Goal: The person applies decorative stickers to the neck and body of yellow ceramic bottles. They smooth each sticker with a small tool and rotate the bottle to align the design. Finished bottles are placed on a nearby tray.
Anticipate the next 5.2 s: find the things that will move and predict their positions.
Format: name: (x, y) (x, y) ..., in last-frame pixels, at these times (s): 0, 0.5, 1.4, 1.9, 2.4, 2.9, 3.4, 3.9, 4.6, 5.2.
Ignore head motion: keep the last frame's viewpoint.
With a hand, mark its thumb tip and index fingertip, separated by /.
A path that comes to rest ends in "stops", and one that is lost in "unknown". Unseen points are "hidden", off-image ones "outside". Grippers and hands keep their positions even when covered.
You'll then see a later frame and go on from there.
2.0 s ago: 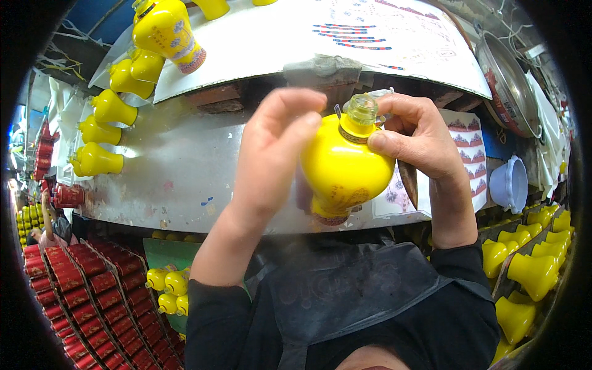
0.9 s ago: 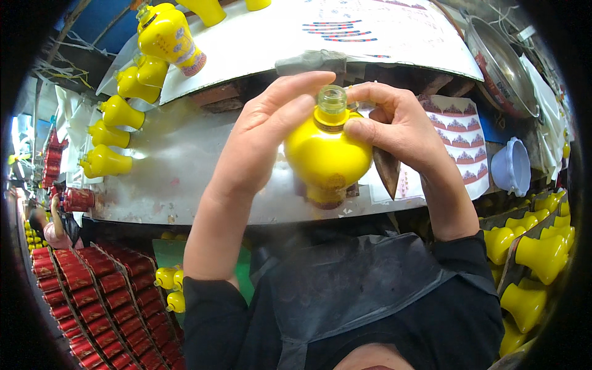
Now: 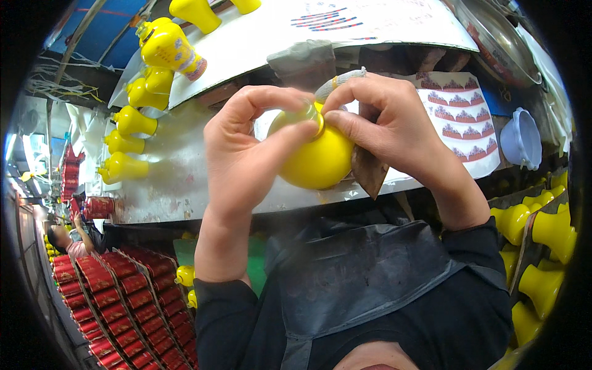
yellow decorated ceramic bottle: (316, 153) (310, 145) (287, 135) (286, 131) (291, 128) (295, 126) (298, 125) (295, 128) stops
brown pointed scraper tool: (370, 168) (370, 165) (338, 130) (340, 124) (345, 119) (349, 119) (351, 120) stops
left hand: (311, 124)/(298, 103) (293, 126)/(281, 108) (266, 119)/(257, 81) (268, 111)/(262, 75) (272, 104)/(265, 70) (277, 99)/(269, 70) (282, 99)/(273, 72) (272, 104)/(271, 71) (278, 102)/(270, 75) (290, 100)/(269, 77)
right hand: (330, 116)/(328, 107) (333, 104)/(323, 88) (276, 102)/(285, 90) (279, 98)/(289, 87) (288, 89)/(287, 85) (291, 89)/(293, 84) (296, 90)/(297, 86) stops

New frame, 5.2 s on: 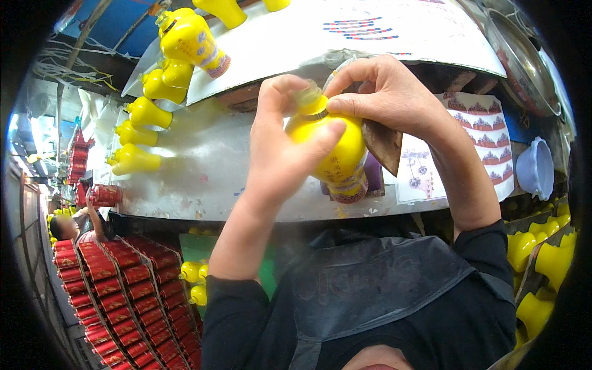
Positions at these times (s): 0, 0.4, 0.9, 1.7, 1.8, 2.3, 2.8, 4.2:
yellow decorated ceramic bottle: (331, 148) (325, 145) (318, 140) (318, 132) (323, 131) (331, 133) (331, 133) (336, 133)
brown pointed scraper tool: (383, 146) (377, 184) (375, 167) (373, 154) (380, 154) (388, 142) (386, 141) (387, 148)
left hand: (327, 116)/(306, 87) (300, 94)/(302, 88) (287, 91)/(287, 86) (280, 90)/(281, 81) (283, 91)/(287, 77) (306, 108)/(306, 73) (309, 107)/(303, 69) (316, 102)/(308, 74)
right hand: (332, 105)/(328, 99) (347, 121)/(322, 110) (341, 102)/(322, 85) (336, 96)/(323, 93) (337, 94)/(325, 91) (329, 99)/(327, 88) (325, 98)/(326, 88) (339, 92)/(337, 90)

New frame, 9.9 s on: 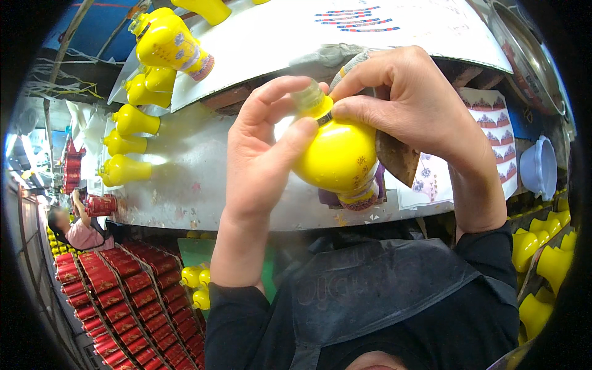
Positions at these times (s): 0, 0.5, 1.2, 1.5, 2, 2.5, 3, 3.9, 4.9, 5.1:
yellow decorated ceramic bottle: (337, 153) (336, 152) (334, 147) (336, 151) (331, 177) (281, 226) (267, 231) (282, 227) (282, 216) (280, 218)
brown pointed scraper tool: (398, 157) (397, 153) (395, 195) (393, 206) (388, 241) (349, 266) (317, 262) (327, 262) (325, 270) (321, 274)
left hand: (314, 123)/(305, 81) (313, 122)/(304, 80) (313, 119)/(289, 89) (316, 127)/(292, 98) (302, 147)/(294, 131) (270, 202)/(258, 199) (263, 209)/(248, 207) (275, 204)/(266, 200) (275, 196)/(267, 189) (271, 196)/(261, 194)
right hand: (337, 107)/(337, 95) (336, 104)/(335, 99) (337, 161)/(324, 101) (340, 172)/(329, 106) (355, 195)/(339, 152) (316, 203)/(292, 178) (279, 215)/(261, 194) (300, 217)/(287, 196) (307, 221)/(297, 188) (307, 227)/(296, 196)

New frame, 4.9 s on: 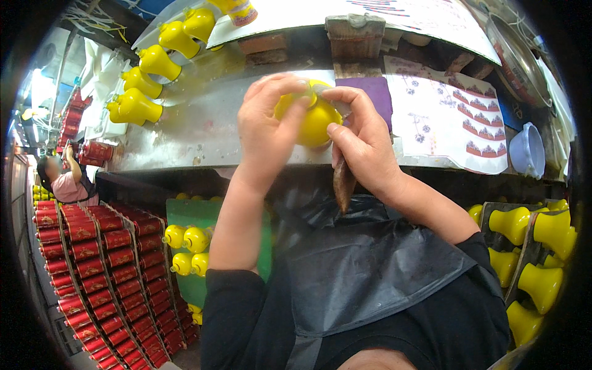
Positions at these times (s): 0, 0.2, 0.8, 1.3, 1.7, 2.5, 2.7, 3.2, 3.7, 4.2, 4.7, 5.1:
yellow decorated ceramic bottle: (310, 117) (309, 118) (310, 122) (314, 118) (311, 121) (329, 127) (300, 137) (216, 244) (220, 236) (211, 239) (213, 221) (217, 218)
brown pointed scraper tool: (343, 182) (339, 186) (339, 187) (329, 210) (357, 176) (368, 187) (343, 201) (333, 204) (326, 200) (257, 265) (261, 258) (266, 252)
left hand: (307, 98)/(303, 88) (305, 96)/(298, 89) (309, 96)/(302, 94) (288, 91)/(298, 90) (307, 117)/(294, 83) (324, 110)/(307, 114) (291, 132)/(278, 136) (196, 237)/(198, 240) (199, 235)/(204, 235) (194, 230)/(197, 229) (187, 206)/(193, 213) (187, 199)/(193, 208)
right hand: (333, 124)/(327, 95) (332, 130)/(325, 100) (332, 136)/(326, 105) (323, 162)/(310, 137) (339, 126)/(330, 96) (353, 134)/(344, 117) (329, 162)/(311, 155) (301, 172)/(287, 168) (288, 174)/(280, 171) (223, 226)/(200, 221) (253, 239)/(228, 243) (248, 252)/(232, 247)

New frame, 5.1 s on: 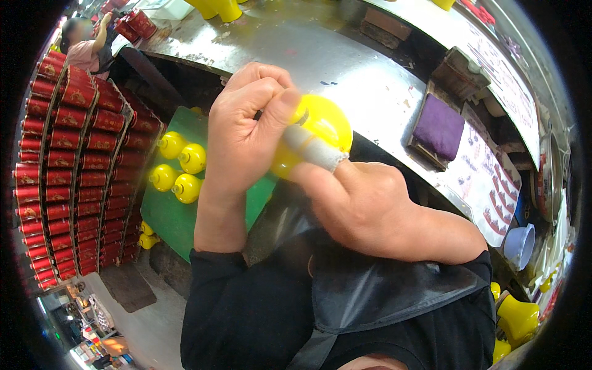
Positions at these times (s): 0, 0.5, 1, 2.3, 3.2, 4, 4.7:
yellow decorated ceramic bottle: (314, 134) (312, 166) (325, 170) (323, 170) (315, 152) (314, 146) (231, 162)
brown pointed scraper tool: (353, 200) (374, 192) (394, 189) (387, 186) (394, 186) (394, 179) (393, 175)
left hand: (296, 91)/(283, 108) (310, 104)/(300, 123) (329, 102)/(315, 122) (326, 102)/(318, 119) (291, 72)/(297, 95) (324, 82)/(306, 104) (220, 157)/(218, 159)
right hand: (319, 192)/(309, 177) (322, 132)/(328, 109) (335, 129)/(336, 115) (332, 134)/(337, 115) (370, 108)/(350, 90) (348, 158)/(325, 139) (363, 128)/(357, 126)

